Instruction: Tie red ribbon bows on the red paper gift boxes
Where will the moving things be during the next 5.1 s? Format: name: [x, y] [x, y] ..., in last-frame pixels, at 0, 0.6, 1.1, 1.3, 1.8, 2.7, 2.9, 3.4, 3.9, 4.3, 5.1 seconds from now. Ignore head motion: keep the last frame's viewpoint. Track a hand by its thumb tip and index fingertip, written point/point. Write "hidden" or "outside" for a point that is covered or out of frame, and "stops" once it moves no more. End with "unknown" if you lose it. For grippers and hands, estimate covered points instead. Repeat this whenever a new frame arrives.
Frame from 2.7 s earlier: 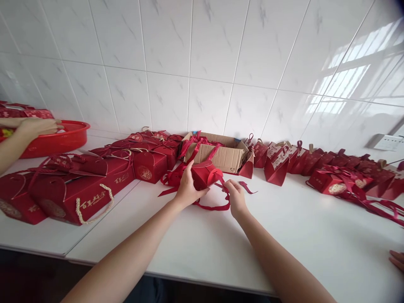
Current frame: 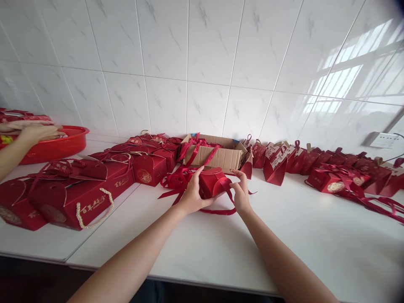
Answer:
small red paper gift box: [212, 183] [204, 179] [206, 180] [207, 179] [207, 180] [209, 181] [209, 181] [209, 181] [209, 182] [210, 182] [211, 185]
left hand: [216, 198]/[203, 167] [208, 187]/[192, 164] [211, 190]/[198, 167] [211, 191]/[199, 167] [212, 192]/[197, 166] [213, 195]/[200, 166] [213, 195]/[199, 166] [213, 195]/[200, 167] [214, 195]/[202, 167] [214, 195]/[201, 167] [215, 195]/[202, 170]

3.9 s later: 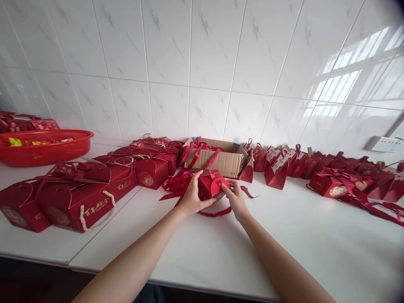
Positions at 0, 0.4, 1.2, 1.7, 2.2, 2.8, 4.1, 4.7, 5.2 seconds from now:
small red paper gift box: [211, 185] [211, 185] [212, 189] [208, 202] [207, 202] [205, 202] [202, 194] [211, 194] [211, 194]
red satin ribbon: [222, 183] [222, 183] [222, 183] [214, 188] [214, 189] [213, 188] [212, 183] [216, 181] [220, 183]
left hand: [215, 199]/[203, 171] [215, 199]/[203, 170] [216, 199]/[204, 174] [199, 175]/[197, 187] [204, 183]/[201, 187] [200, 181]/[200, 185] [198, 177]/[196, 183] [193, 195]/[190, 196] [193, 194]/[191, 196]
right hand: [223, 184]/[225, 183] [224, 184]/[224, 183] [224, 182]/[224, 183] [222, 185]/[220, 187] [221, 185]/[219, 187] [222, 185]/[219, 186] [215, 193]/[218, 198] [225, 193]/[224, 192] [234, 188]/[232, 187]

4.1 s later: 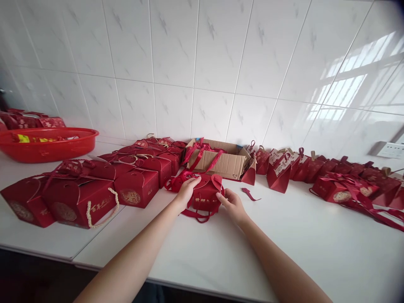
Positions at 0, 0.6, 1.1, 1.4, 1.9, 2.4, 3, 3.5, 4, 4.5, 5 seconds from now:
small red paper gift box: [206, 194] [215, 195] stops
red satin ribbon: [215, 184] [218, 182] [223, 184] [224, 183] [225, 182] [224, 181] [224, 181] [223, 181] [223, 181] [223, 179] [220, 175]
left hand: [200, 177]/[199, 184] [195, 195]/[193, 196] [196, 195]/[194, 196] [195, 188]/[194, 191] [197, 191]/[194, 190] [202, 182]/[198, 191] [203, 184]/[204, 181] [193, 175]/[198, 174] [194, 173]/[194, 184] [192, 177]/[197, 182] [194, 174]/[196, 180]
right hand: [218, 194]/[220, 200] [228, 195]/[226, 194] [237, 190]/[234, 188] [242, 188]/[239, 187] [244, 190]/[244, 189] [249, 188]/[248, 191] [243, 182]/[236, 187] [233, 186]/[229, 186] [231, 185]/[225, 182] [240, 179]/[235, 179] [231, 161]/[233, 166]

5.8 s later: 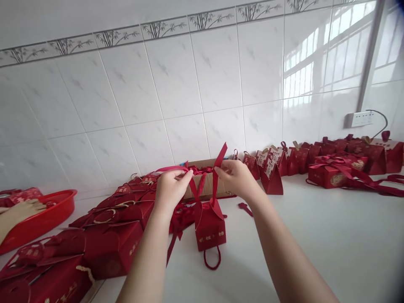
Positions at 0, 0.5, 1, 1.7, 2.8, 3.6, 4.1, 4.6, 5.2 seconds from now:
small red paper gift box: [210, 227] [214, 249] [212, 251] [214, 258] [217, 248] stops
red satin ribbon: [213, 185] [209, 195] [206, 197] [208, 200] [210, 191] [208, 186] [205, 188] [208, 192] [211, 217]
left hand: [194, 172]/[192, 182] [192, 168]/[197, 176] [187, 167]/[195, 179] [194, 168]/[197, 171] [215, 179]/[209, 181] [205, 176]/[204, 177] [200, 173]/[204, 175] [185, 183]/[188, 176] [184, 213]/[191, 202]
right hand: [217, 170]/[221, 180] [208, 171]/[211, 179] [209, 169]/[213, 177] [212, 164]/[213, 164] [211, 171]/[202, 171] [211, 171]/[207, 184] [211, 181]/[210, 192] [237, 183]/[249, 192] [236, 206]/[225, 200]

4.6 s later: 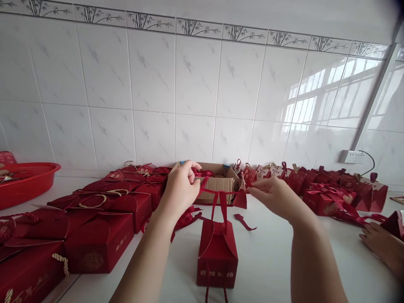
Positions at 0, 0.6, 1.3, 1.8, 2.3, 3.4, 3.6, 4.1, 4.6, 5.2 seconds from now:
small red paper gift box: [218, 255] [218, 255] [218, 255] [218, 255] [218, 255] [218, 255] [218, 255] [218, 255] [218, 255] [224, 248]
red satin ribbon: [220, 195] [217, 221] [217, 216] [220, 223] [220, 227] [220, 228] [220, 229] [220, 227] [218, 232] [222, 225]
left hand: [197, 181]/[201, 174] [190, 212]/[196, 201] [199, 219]/[202, 219] [195, 225]/[196, 228] [203, 235]/[203, 225] [213, 242]/[208, 231] [213, 241]/[206, 229] [214, 230]/[199, 227] [201, 237]/[194, 232] [218, 195]/[198, 203]
right hand: [250, 192]/[263, 203] [244, 215]/[233, 207] [232, 218]/[232, 219] [252, 220]/[254, 226] [235, 229]/[234, 223] [226, 232]/[232, 230] [227, 232]/[232, 229] [229, 234]/[234, 230] [237, 238]/[242, 233] [231, 215]/[252, 213]

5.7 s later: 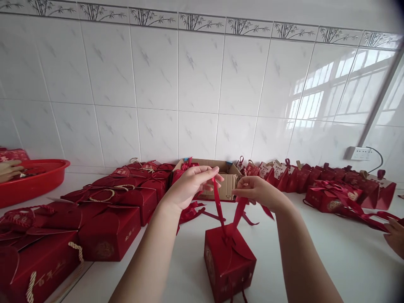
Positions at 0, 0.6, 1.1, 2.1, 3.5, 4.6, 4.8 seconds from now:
small red paper gift box: [229, 263] [222, 244] [222, 242] [221, 236] stops
red satin ribbon: [227, 223] [223, 206] [223, 202] [226, 208] [223, 222] [229, 222] [228, 223]
left hand: [222, 170]/[221, 180] [220, 170]/[220, 166] [219, 168]/[220, 164] [198, 169]/[200, 166] [214, 218]/[213, 224] [214, 221]/[214, 224] [216, 223]/[217, 226]
right hand: [232, 192]/[242, 194] [240, 177]/[241, 180] [243, 165]/[244, 172] [236, 171]/[242, 159] [232, 213]/[231, 218] [236, 206]/[240, 228] [234, 214]/[239, 225]

